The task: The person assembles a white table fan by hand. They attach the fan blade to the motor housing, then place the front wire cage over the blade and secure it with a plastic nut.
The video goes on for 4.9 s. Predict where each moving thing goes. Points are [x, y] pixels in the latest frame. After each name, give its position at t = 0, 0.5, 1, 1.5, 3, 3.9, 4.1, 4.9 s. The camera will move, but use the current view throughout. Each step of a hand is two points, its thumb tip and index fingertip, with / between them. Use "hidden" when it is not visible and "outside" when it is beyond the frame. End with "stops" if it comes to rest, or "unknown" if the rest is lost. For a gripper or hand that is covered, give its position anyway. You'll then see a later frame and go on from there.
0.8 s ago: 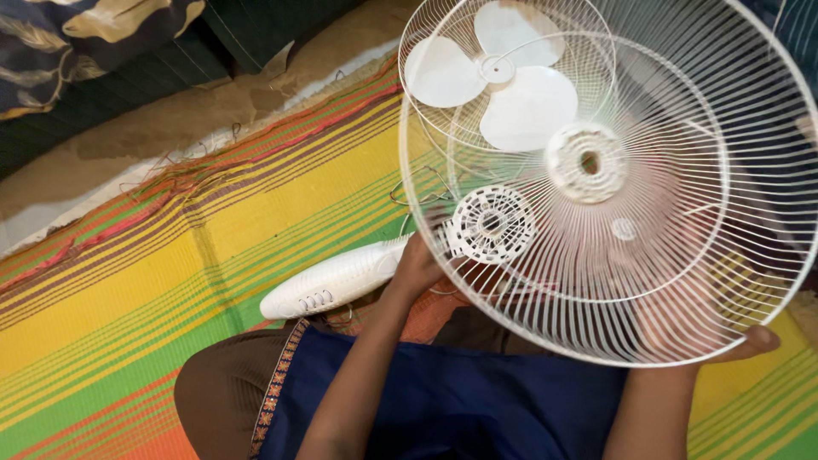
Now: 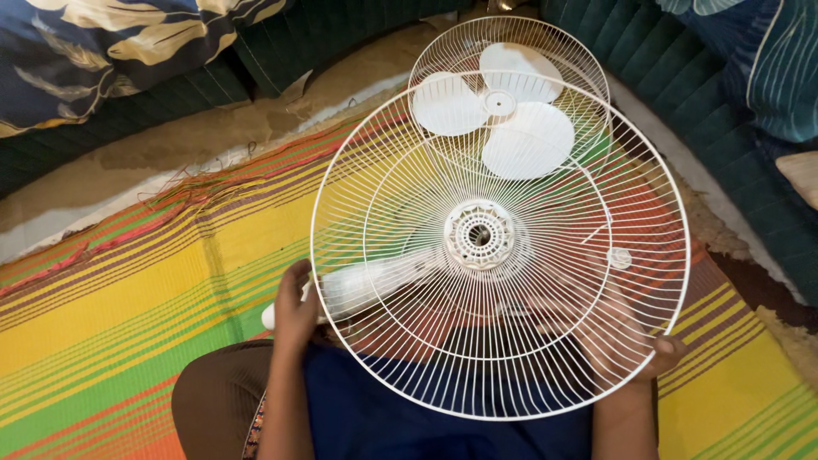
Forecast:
white wire rear fan cage: [492, 240] [503, 246] [505, 244] [515, 245] [501, 238] [500, 242] stops
left hand: [318, 282]/[306, 261] [360, 272]/[337, 250] [440, 267]/[398, 230] [513, 270]/[477, 226] [510, 267]/[481, 213] [481, 260]/[477, 212] [480, 261]/[479, 213] [478, 245]/[471, 210]
right hand: [674, 342]/[613, 270] [664, 341]/[600, 273] [663, 336]/[600, 273] [664, 335]/[603, 263] [509, 267]/[497, 208] [492, 275]/[509, 214] [489, 276]/[513, 221] [477, 273]/[515, 221]

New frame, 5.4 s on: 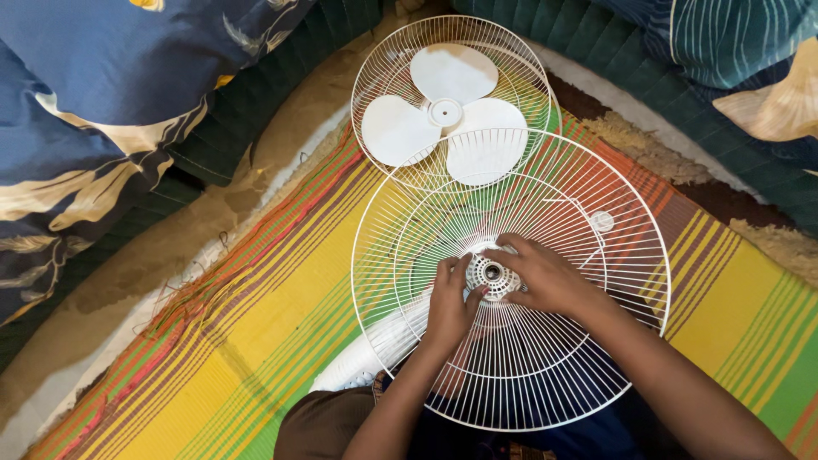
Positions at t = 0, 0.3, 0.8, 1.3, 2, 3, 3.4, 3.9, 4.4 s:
left hand: [487, 286]/[468, 253] [485, 301]/[464, 257] [471, 331]/[444, 270] [452, 341]/[428, 286] [449, 344]/[436, 296] [379, 313]/[350, 283] stops
right hand: [505, 309]/[483, 251] [487, 311]/[502, 254] [489, 315]/[473, 251] [486, 320]/[480, 247] [487, 314]/[478, 243] [472, 309]/[498, 249] [491, 316]/[486, 250] [475, 312]/[508, 255] [476, 307]/[490, 245]

